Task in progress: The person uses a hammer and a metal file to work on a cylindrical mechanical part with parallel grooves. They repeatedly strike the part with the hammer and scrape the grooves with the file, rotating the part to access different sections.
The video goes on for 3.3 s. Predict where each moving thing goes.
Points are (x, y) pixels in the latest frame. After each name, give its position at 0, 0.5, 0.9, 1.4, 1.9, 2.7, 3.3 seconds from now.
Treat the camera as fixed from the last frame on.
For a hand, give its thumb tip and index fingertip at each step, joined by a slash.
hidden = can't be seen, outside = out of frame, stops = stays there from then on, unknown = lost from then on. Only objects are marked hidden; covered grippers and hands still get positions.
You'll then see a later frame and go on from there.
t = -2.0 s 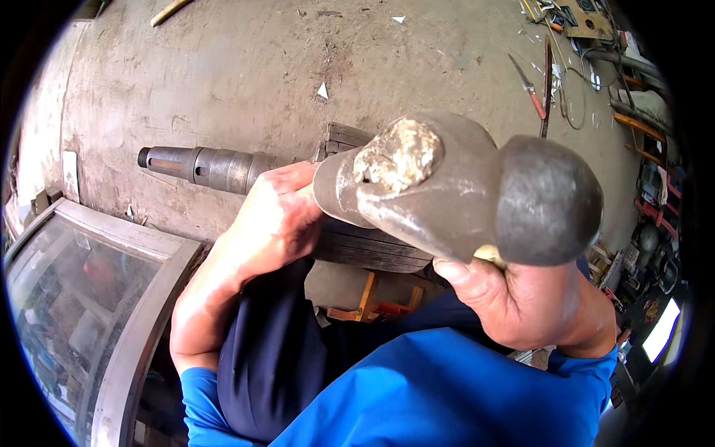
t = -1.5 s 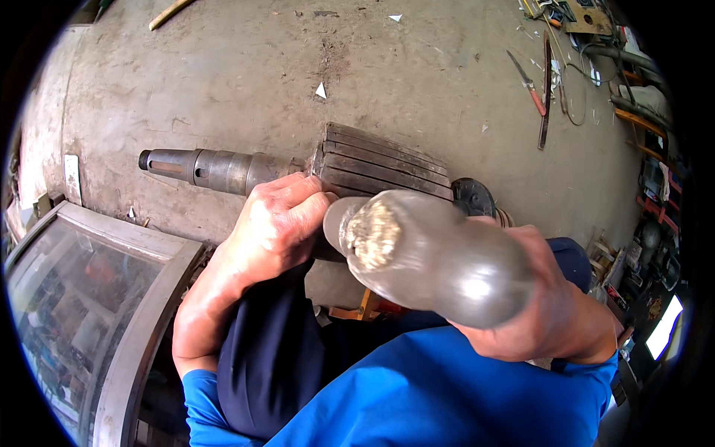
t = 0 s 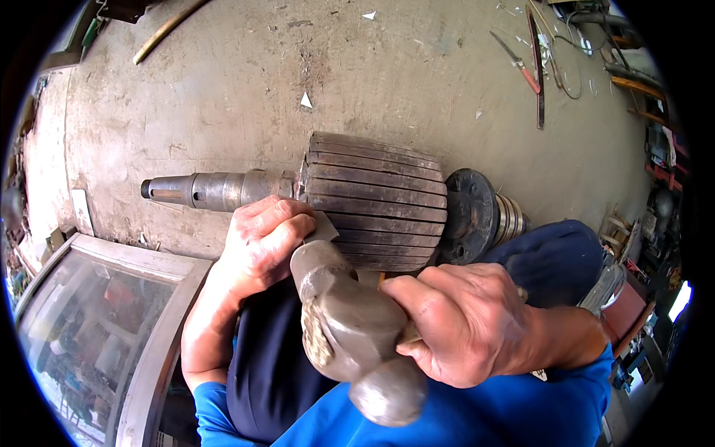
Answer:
ball-peen hammer with pale wooden handle: (363, 324) (370, 311) (376, 278) (425, 242) (390, 331) (353, 305) (367, 295)
flat serrated metal blade (file): (321, 227) (327, 219) (317, 230) (304, 245) (325, 248) (340, 230) hidden
left hand: (311, 246)/(311, 224) (310, 248)/(318, 223) (306, 238)/(311, 217) (298, 254)/(299, 232) (314, 257)/(312, 234) (322, 253)/(327, 233) (310, 247)/(325, 226)
right hand: (396, 338)/(392, 283) (379, 315)/(394, 270) (403, 305)/(405, 259) (409, 280)/(408, 248) (393, 334)/(398, 299) (377, 322)/(385, 282) (390, 327)/(402, 285)

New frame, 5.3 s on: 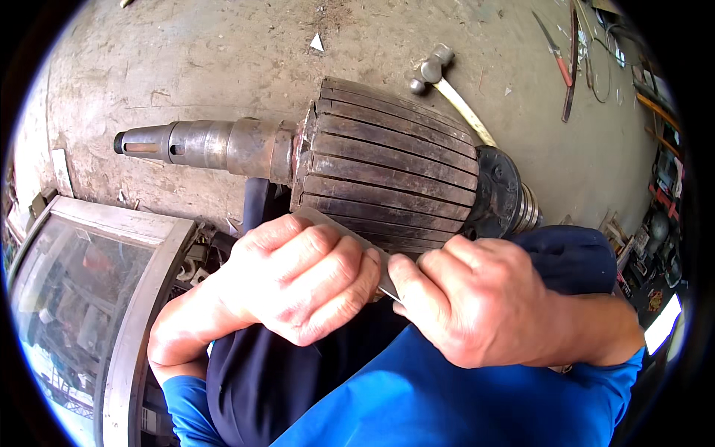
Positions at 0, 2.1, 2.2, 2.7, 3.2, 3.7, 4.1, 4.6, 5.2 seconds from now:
ball-peen hammer with pale wooden handle: (449, 94) (449, 94) (449, 94) (449, 94) (449, 94) (449, 94) (442, 85) (517, 143) (407, 393)
flat serrated metal blade (file): (360, 244) (388, 197) (411, 204) (425, 205) (382, 238) (340, 249) (331, 246) (333, 247) hidden
left hand: (351, 269)/(367, 251) (350, 278)/(353, 267) (350, 278)/(353, 268) (360, 284)/(360, 269) (338, 296)/(324, 283) (334, 273)/(336, 253) (328, 275)/(328, 251) (322, 255)/(328, 240) (339, 250)/(338, 235)
right hand: (414, 302)/(410, 263) (452, 230)/(427, 192) (458, 233)/(434, 195) (479, 229)/(446, 198) (423, 271)/(409, 262) (453, 105)/(454, 99) (444, 95)/(455, 85) (499, 151)/(504, 124) (420, 398)/(429, 384)

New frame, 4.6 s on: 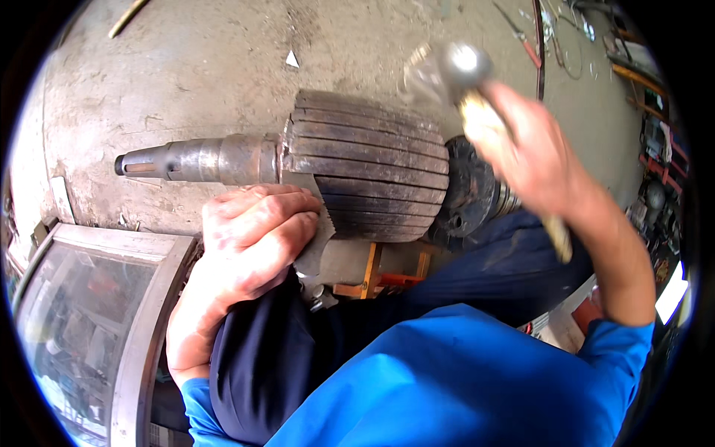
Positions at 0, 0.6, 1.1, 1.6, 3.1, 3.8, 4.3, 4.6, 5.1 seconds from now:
ball-peen hammer with pale wooden handle: (480, 117) (396, 349) (393, 307) (386, 293) (452, 191) (460, 295) (373, 319) (385, 317) (418, 299)
flat serrated metal blade (file): (318, 227) hidden hidden hidden (269, 227) (323, 222) (332, 203) (320, 208) (297, 218)
left hand: (309, 236)/(312, 219) (326, 232)/(322, 216) (323, 222)/(324, 206) (319, 216)/(323, 202) (281, 252)/(265, 220) (311, 240)/(319, 213) (310, 229)/(325, 207) (304, 223)/(320, 203) (305, 206)/(323, 193)
right hand: (465, 128)/(469, 104) (413, 368)/(411, 334) (417, 345)/(418, 295) (410, 333)/(415, 271) (447, 239)/(433, 199) (436, 339)/(434, 271) (388, 355)/(398, 292) (401, 340)/(409, 289) (424, 314)/(424, 265)

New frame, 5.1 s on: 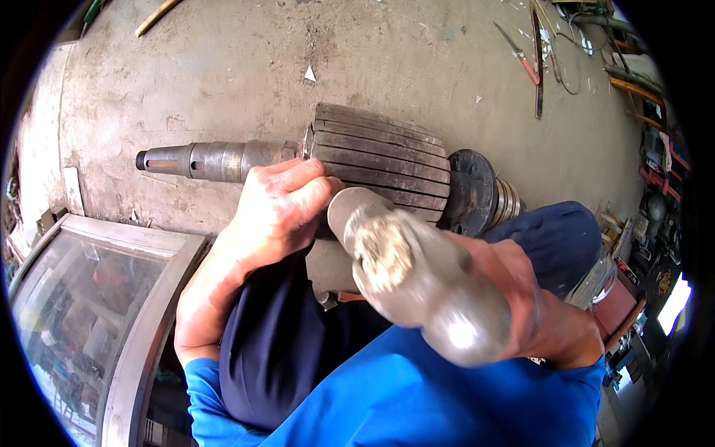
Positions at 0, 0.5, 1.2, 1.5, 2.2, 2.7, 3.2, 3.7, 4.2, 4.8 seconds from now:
ball-peen hammer with pale wooden handle: (416, 274) (434, 214) (428, 226) (434, 237) (409, 312) (410, 304) (428, 304) (438, 256) (479, 213) (463, 230)
flat serrated metal blade (file): (314, 214) (294, 221) (335, 231) (347, 232) (361, 218) (358, 214) (359, 208) (355, 202) (301, 214) (346, 238)
left hand: (319, 207)/(336, 195) (300, 231)/(289, 209) (334, 245)/(329, 226) (339, 238)/(342, 222) (341, 231)/(353, 208) (334, 229)/(350, 205) (328, 220)/(350, 197) (325, 215)/(348, 196) (312, 218)/(302, 201) (338, 248)/(341, 225)
right hand: (421, 289)/(419, 243) (427, 254)/(420, 216) (422, 265)/(423, 235) (424, 286)/(426, 245) (414, 345)/(421, 281) (418, 332)/(428, 267) (421, 318)/(430, 254) (435, 288)/(436, 236) (456, 273)/(453, 225) (451, 287)/(441, 237)

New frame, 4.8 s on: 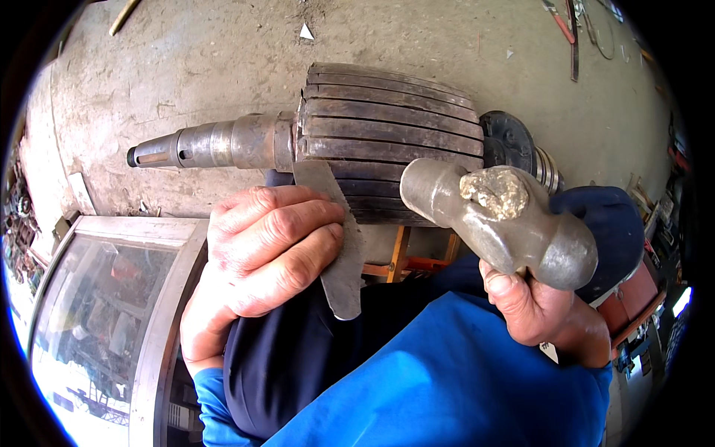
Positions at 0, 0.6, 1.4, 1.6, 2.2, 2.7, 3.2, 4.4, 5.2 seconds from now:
ball-peen hammer with pale wooden handle: (503, 226) (503, 237) (559, 319) (536, 320) (544, 277) (530, 276) (542, 269) (534, 330) (571, 332)
flat serrated metal blade (file): (347, 240) (320, 168) (327, 172) (322, 168) (316, 161) (413, 204) (421, 196) (343, 174) (344, 156)
left hand: (339, 250)/(338, 228) (384, 263)/(378, 243) (411, 254)/(385, 242) (414, 251)/(387, 234) (414, 243)/(385, 222) (409, 221)/(380, 203) (413, 218)/(383, 199) (437, 250)/(404, 238) (442, 224)/(410, 212)
right hand: (481, 297)/(474, 234) (473, 295)/(465, 253) (500, 350)/(507, 328) (489, 353)/(499, 331) (485, 345)/(512, 294) (477, 353)/(488, 310) (488, 351)/(501, 263) (495, 370)/(504, 346) (509, 337)/(503, 319)

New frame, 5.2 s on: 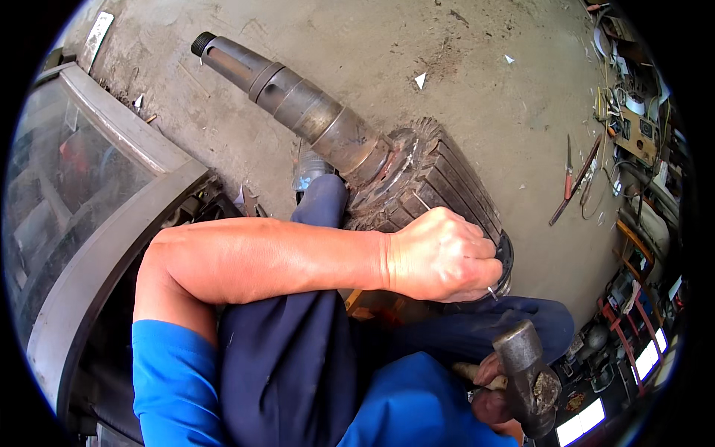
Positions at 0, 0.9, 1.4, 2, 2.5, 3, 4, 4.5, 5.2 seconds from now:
ball-peen hammer with pale wooden handle: (525, 380) (543, 230) (484, 164) (484, 164) (484, 164) (484, 164) (484, 164) (484, 164) (480, 157)
flat serrated metal blade (file): (426, 206) (472, 280) (451, 250) (462, 249) (451, 241) (459, 250) (437, 162) (352, 159) (355, 164)
left hand: (470, 287)/(465, 272) (446, 279)/(468, 256) (395, 240)/(442, 226) (383, 288)/(392, 278) (375, 290)/(380, 279) (364, 303)/(352, 290) (427, 189)/(429, 140) (339, 159)/(338, 139) (329, 150)/(332, 139)
right hand: (487, 378)/(481, 365) (546, 237)/(543, 204) (490, 263)/(497, 207) (480, 267)/(484, 262) (468, 266)/(472, 256) (477, 269)/(481, 259) (430, 174)/(428, 141) (495, 136)/(500, 132) (477, 162)/(485, 157)

